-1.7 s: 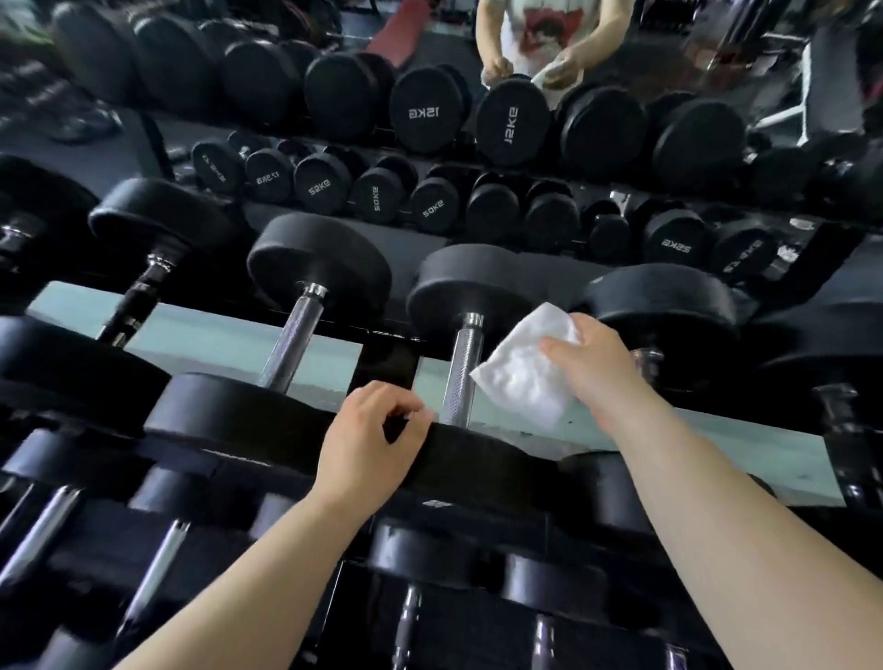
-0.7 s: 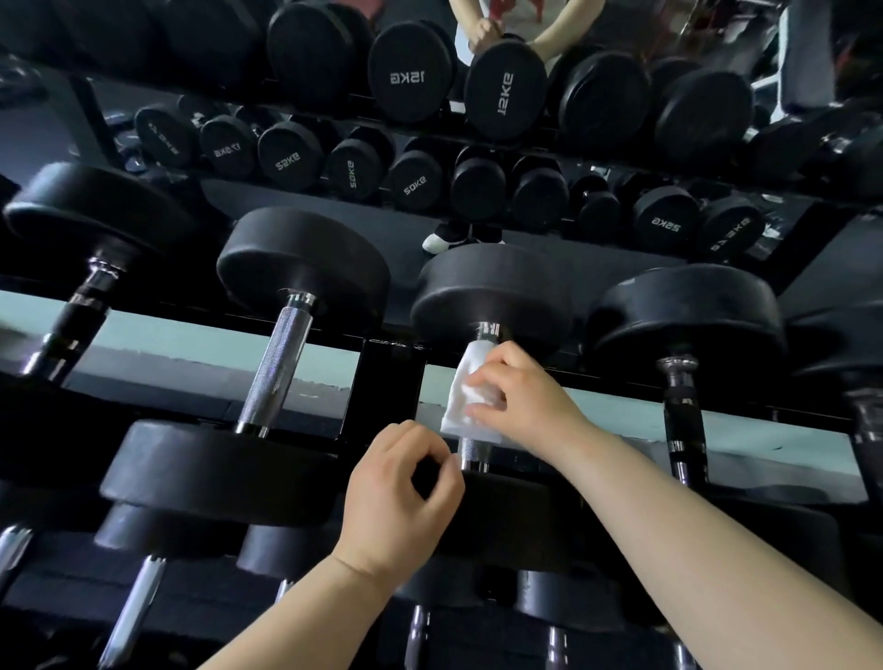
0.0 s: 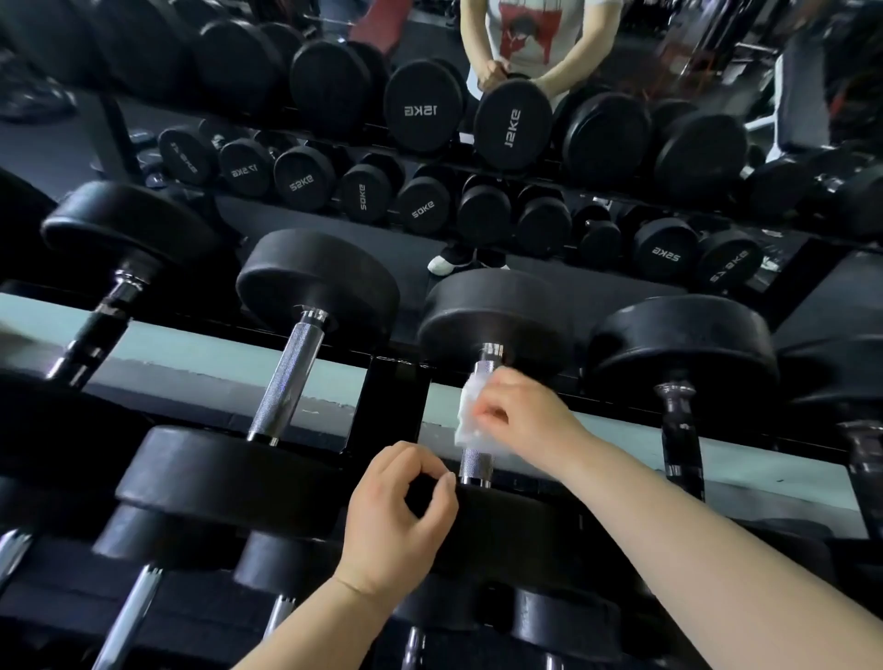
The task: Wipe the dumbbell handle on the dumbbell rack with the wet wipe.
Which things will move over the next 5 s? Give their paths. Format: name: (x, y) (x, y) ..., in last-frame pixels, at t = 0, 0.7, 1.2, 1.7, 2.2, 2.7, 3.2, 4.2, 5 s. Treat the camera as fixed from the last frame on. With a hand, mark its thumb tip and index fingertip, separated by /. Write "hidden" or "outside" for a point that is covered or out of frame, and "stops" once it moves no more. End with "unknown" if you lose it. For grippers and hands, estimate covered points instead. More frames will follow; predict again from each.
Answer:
white wet wipe: (475, 409) (472, 430) (498, 435) (484, 461) (494, 438) (503, 445) (406, 395) (453, 435) (462, 406)
left hand: (448, 474)/(449, 492) (449, 475)/(449, 494) (449, 474)/(452, 488) (449, 474)/(451, 487) (450, 478)/(451, 490) (449, 410)/(449, 360) (411, 361)/(404, 367) (480, 397)/(467, 424) (471, 387)/(489, 383)
right hand: (477, 404)/(472, 409) (473, 420)/(459, 426) (499, 412)/(497, 417) (488, 452)/(495, 453) (494, 422)/(492, 424) (508, 429)/(509, 428) (518, 432)/(509, 440) (530, 434)/(522, 450) (529, 434)/(518, 447)

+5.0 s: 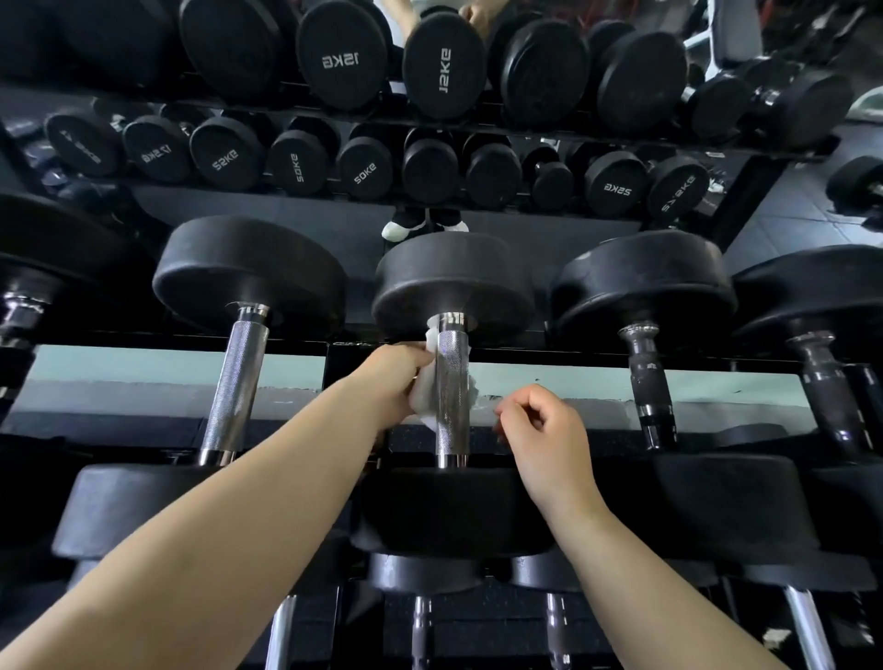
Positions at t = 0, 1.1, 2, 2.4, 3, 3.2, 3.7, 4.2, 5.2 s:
white wet wipe: (429, 383) (417, 447) (450, 396) (586, 422) (739, 379) (696, 341) (650, 411) (637, 379) (681, 408)
left hand: (436, 362)/(453, 355) (416, 439)/(458, 427) (411, 387)/(426, 371) (540, 415)/(578, 413) (714, 443)/(743, 453) (727, 434)/(729, 436) (739, 451)/(725, 461) (721, 446)/(720, 442) (722, 457)/(731, 444)
right hand: (500, 402)/(490, 418) (499, 405)/(492, 422) (477, 384)/(466, 377) (596, 412)/(587, 396) (755, 354)/(733, 354) (719, 341)/(686, 338) (677, 405)/(639, 413) (663, 374)/(632, 380) (683, 425)/(660, 420)

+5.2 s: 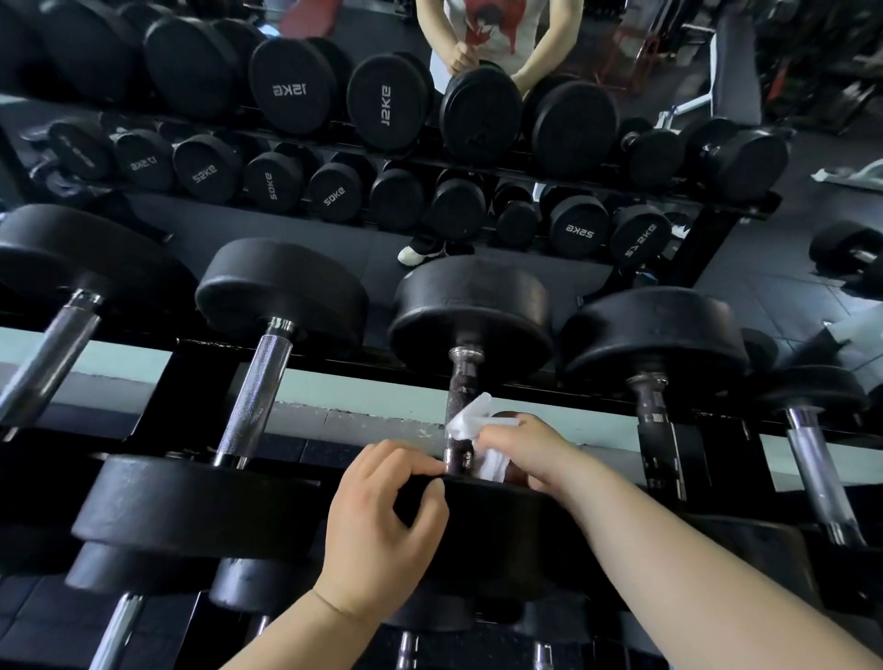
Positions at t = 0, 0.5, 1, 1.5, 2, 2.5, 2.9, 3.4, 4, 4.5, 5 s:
white wet wipe: (481, 434) (474, 454) (496, 442) (441, 420) (446, 374) (451, 387) (441, 413) (441, 422) (419, 424) (493, 454) (678, 448)
left hand: (436, 475)/(448, 463) (441, 478)/(451, 464) (432, 468)/(446, 489) (441, 396)/(435, 401) (450, 355)/(450, 364) (459, 397)/(461, 396) (455, 421)/(445, 420) (432, 424)/(454, 416) (406, 412)/(426, 409) (472, 410)/(491, 417) (566, 455)/(598, 458)
right hand: (470, 450)/(469, 445) (468, 450)/(478, 454) (490, 423)/(492, 434) (491, 394)/(464, 402) (518, 422)/(507, 447) (515, 433)/(497, 452) (511, 434)/(498, 454) (510, 437)/(495, 457) (512, 434)/(502, 453) (492, 449)/(498, 421) (704, 443)/(690, 403)

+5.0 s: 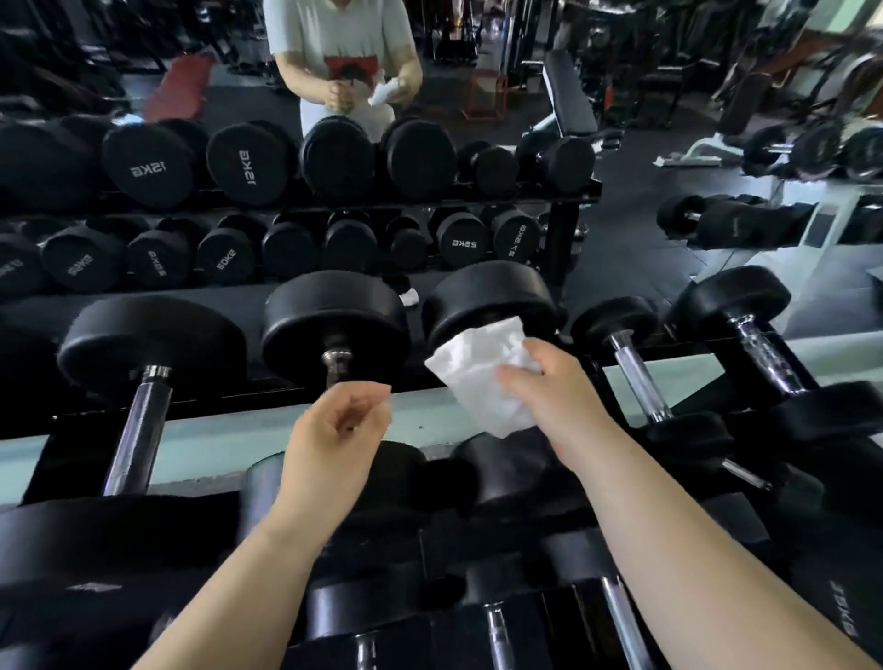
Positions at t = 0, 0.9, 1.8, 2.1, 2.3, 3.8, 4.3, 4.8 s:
white wet wipe: (486, 374) (505, 379) (486, 380) (497, 407) (480, 351) (511, 356) (545, 375) (461, 379)
left hand: (386, 397)/(395, 387) (541, 449)/(533, 407) (538, 429)/(513, 410) (539, 433)/(514, 412) (540, 429)/(516, 409) (540, 418)/(534, 417) (536, 388)/(534, 365) (451, 367)/(449, 373)
right hand: (495, 363)/(490, 340) (517, 372)/(515, 371) (490, 379)/(497, 388) (501, 419)/(500, 421) (482, 354)/(491, 360) (502, 350)/(500, 347) (542, 368)/(533, 366) (546, 384)/(539, 390)

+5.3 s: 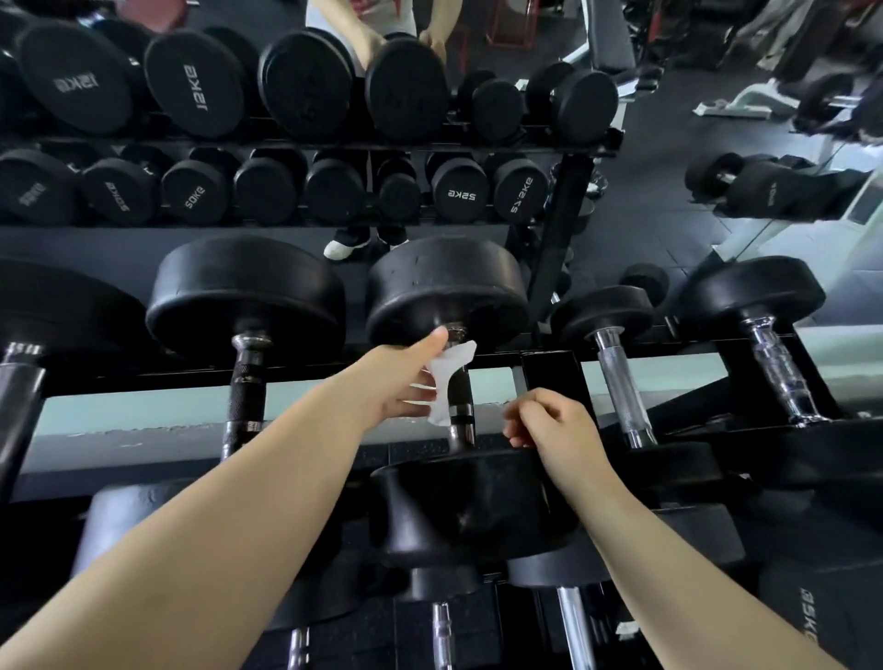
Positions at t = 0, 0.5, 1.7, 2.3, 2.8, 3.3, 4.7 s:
white wet wipe: (447, 376) (440, 394) (439, 440) (430, 390) (451, 347) (466, 378) outside
left hand: (453, 338)/(453, 366) (442, 397)/(447, 386) (430, 424)/(457, 400) (419, 397)/(447, 375) (417, 363)/(454, 345) (443, 401)/(462, 404) outside
right hand: (517, 406)/(499, 419) (513, 406)/(497, 429) (517, 406)/(498, 421) (516, 403)/(498, 422) (519, 400)/(503, 421) (518, 403)/(505, 424) outside

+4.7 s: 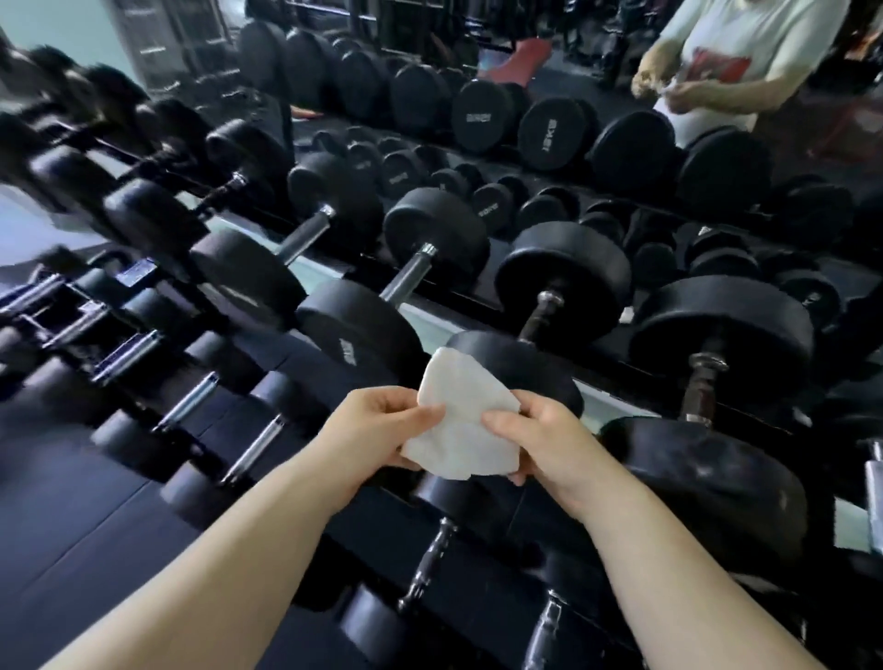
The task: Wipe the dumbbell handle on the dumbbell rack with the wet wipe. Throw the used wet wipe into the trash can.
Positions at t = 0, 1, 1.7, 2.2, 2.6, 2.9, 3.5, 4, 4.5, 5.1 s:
white wet wipe: (461, 417) outside outside outside outside outside outside hidden hidden hidden
left hand: (443, 401)/(453, 415) outside outside outside outside outside outside unknown
right hand: (477, 413)/(471, 416) outside outside outside outside outside outside unknown

